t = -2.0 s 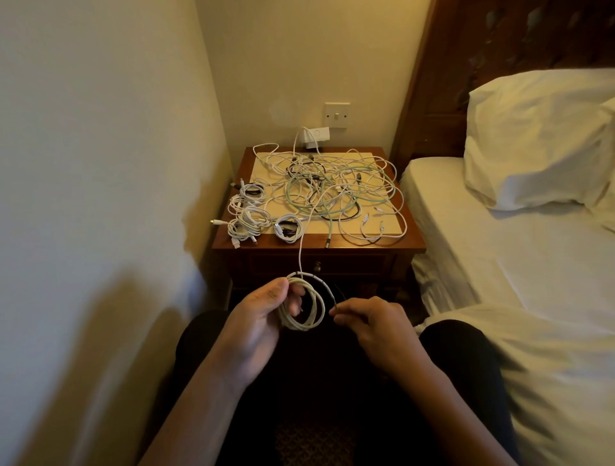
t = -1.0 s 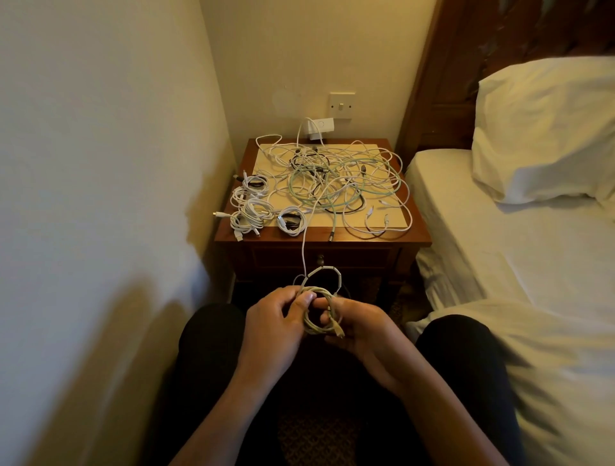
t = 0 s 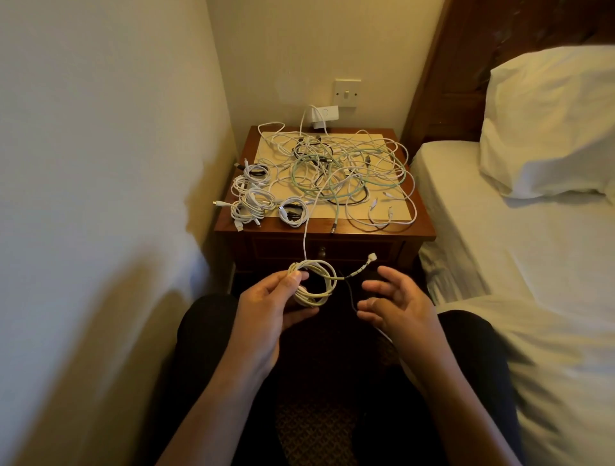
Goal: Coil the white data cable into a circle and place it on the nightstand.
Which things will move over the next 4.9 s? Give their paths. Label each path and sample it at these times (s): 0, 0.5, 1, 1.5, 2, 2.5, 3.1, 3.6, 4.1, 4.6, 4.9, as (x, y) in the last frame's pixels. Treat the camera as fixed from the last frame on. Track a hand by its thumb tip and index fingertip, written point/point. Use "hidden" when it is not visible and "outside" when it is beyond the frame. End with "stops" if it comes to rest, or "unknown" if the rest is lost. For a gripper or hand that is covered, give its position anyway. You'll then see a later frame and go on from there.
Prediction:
off-white data cable: (314, 282) (330, 285) (324, 279) (323, 295) (315, 306) (330, 305) (327, 297) (326, 299) (317, 287) (329, 285) (329, 291)
left hand: (295, 274)/(309, 273) (308, 281)/(320, 277) (304, 274)/(317, 268) (302, 276)/(319, 283) (310, 287)/(319, 279) (321, 298)/(326, 287) (307, 289)/(320, 281) (318, 293)/(319, 278) (311, 286)/(306, 267) (322, 291)/(318, 268) (314, 291)/(327, 279)
right hand: (370, 297)/(381, 264) (368, 291)/(362, 278) (345, 299)/(328, 277) (340, 301)/(335, 287) (336, 302)/(327, 296) (335, 299)/(334, 293) (342, 297)/(335, 284) (339, 296)/(335, 285) (327, 311)/(329, 298) (343, 300)/(341, 285) (338, 298)/(338, 278)

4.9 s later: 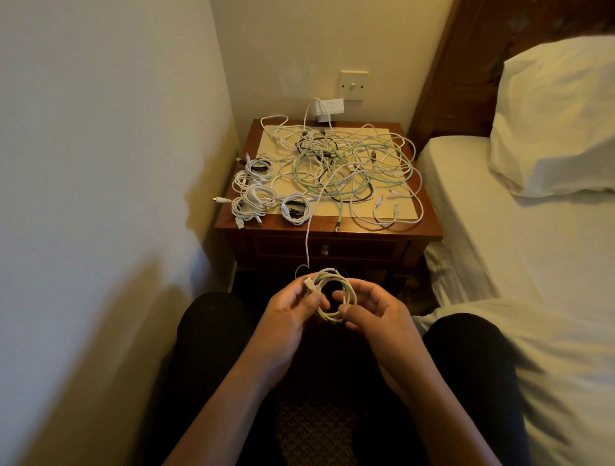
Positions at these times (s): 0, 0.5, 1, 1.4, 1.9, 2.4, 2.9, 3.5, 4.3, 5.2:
off-white data cable: (332, 294) (344, 292) (331, 287) (333, 280) (287, 187) stops
white data cable: (330, 177) (330, 177) (330, 177) (330, 177) (330, 177) (330, 177) (369, 146) outside (443, 119) (336, 227)
left hand: (316, 294)/(330, 282) (337, 299)/(344, 281) (321, 286)/(321, 271) (315, 279)/(320, 271) (278, 181)/(275, 184) (279, 184)/(275, 177) (283, 178)/(289, 171) (437, 99)/(412, 43) (313, 162)/(304, 171) (322, 192)/(318, 212)
right hand: (341, 302)/(342, 281) (352, 285)/(351, 275) (345, 284)/(346, 275) (349, 277)/(348, 270) (353, 219)/(351, 210) (325, 187)/(329, 186) (363, 148)/(369, 140) outside (529, 102)/(507, 139) (334, 235)/(325, 224)

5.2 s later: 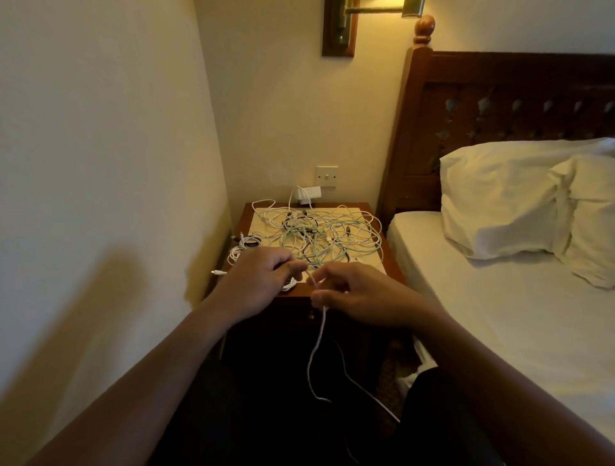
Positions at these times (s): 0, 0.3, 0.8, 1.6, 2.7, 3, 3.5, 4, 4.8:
white data cable: (316, 288) (363, 251) (348, 271) (303, 302) (306, 284) (291, 286) (289, 269) (270, 240) (246, 227)
left hand: (304, 262)/(302, 277) (278, 276)/(274, 300) (203, 214)/(215, 236) (292, 273)/(312, 265) (287, 282)/(310, 298) (294, 246)/(307, 245) (257, 267)/(254, 295) (248, 214)/(257, 238) (225, 196)/(231, 223)
right hand: (314, 294)/(308, 286) (368, 246)/(364, 259) (401, 296)/(393, 305) (333, 298)/(322, 291) (337, 265)/(331, 269) (289, 327)/(284, 328) (364, 260)/(356, 265) (379, 329)/(364, 328) (406, 342)/(401, 343)

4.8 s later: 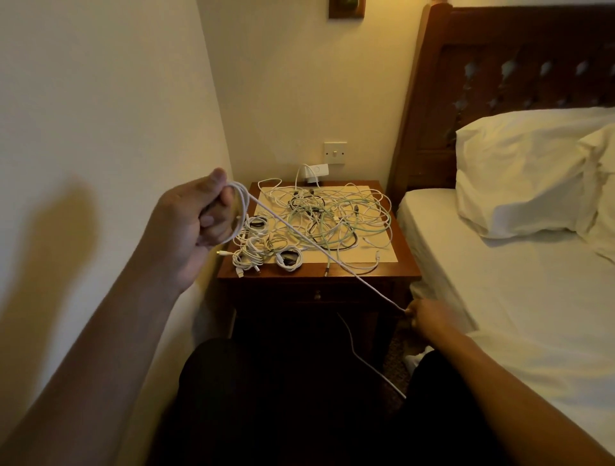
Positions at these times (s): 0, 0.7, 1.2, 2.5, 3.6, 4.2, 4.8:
white data cable: (246, 207) (294, 236) (299, 286) (276, 285) (314, 307) (294, 295) (316, 315)
left hand: (219, 173)/(226, 202) (280, 206)/(301, 211) (299, 269)/(323, 289) (280, 268)/(277, 291) (311, 281)/(324, 291) (279, 284)/(292, 287) (304, 303)/(314, 302)
right hand: (414, 322)/(408, 324) (315, 284)/(302, 290) (327, 247)/(329, 255) (375, 240)/(361, 256) (322, 292)/(323, 299) (363, 297)/(353, 297) (327, 308)/(307, 321)

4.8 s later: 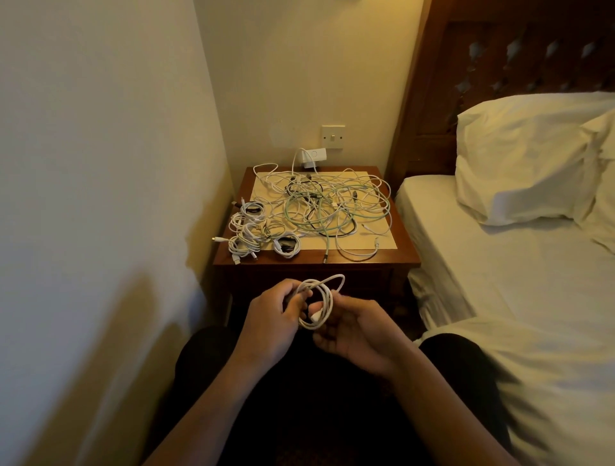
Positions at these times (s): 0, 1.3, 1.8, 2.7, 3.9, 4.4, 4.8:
white data cable: (316, 302) (315, 296) (321, 295) (317, 294) (321, 314) stops
left hand: (304, 290)/(314, 289) (302, 294)/(312, 292) (307, 292)/(318, 288) (301, 287)/(316, 280) (315, 302)/(326, 300) (318, 307)/(324, 310) (315, 305)/(312, 283)
right hand: (328, 295)/(307, 308) (340, 300)/(332, 293) (342, 296)/(336, 290) (337, 305)/(328, 300) (331, 311)/(331, 299) (333, 302)/(330, 294) (333, 296)/(327, 295)

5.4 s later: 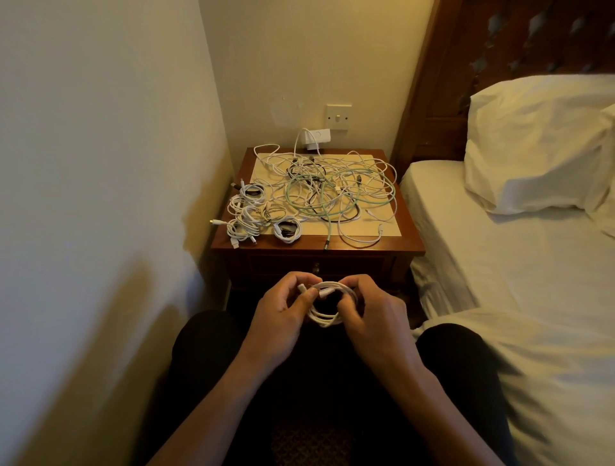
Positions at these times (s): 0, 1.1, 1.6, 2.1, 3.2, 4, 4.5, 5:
white data cable: (330, 303) (322, 304) (330, 303) (317, 252) (317, 224) stops
white data cable: hidden hidden hidden (369, 199) (395, 133) outside (474, 27) (376, 198)
left hand: (316, 287)/(325, 282) (315, 291)/(317, 281) (320, 294)/(326, 287) (311, 242)/(311, 235) (322, 172)/(324, 167) outside/(403, 15) (401, 60)/(390, 65) (355, 188)/(355, 192)
right hand: (342, 293)/(337, 283) (333, 309)/(332, 280) (345, 293)/(338, 281) (361, 249)/(356, 238) (426, 123)/(419, 126) (572, 51)/(543, 70) (542, 42)/(522, 61) (420, 242)/(416, 206)

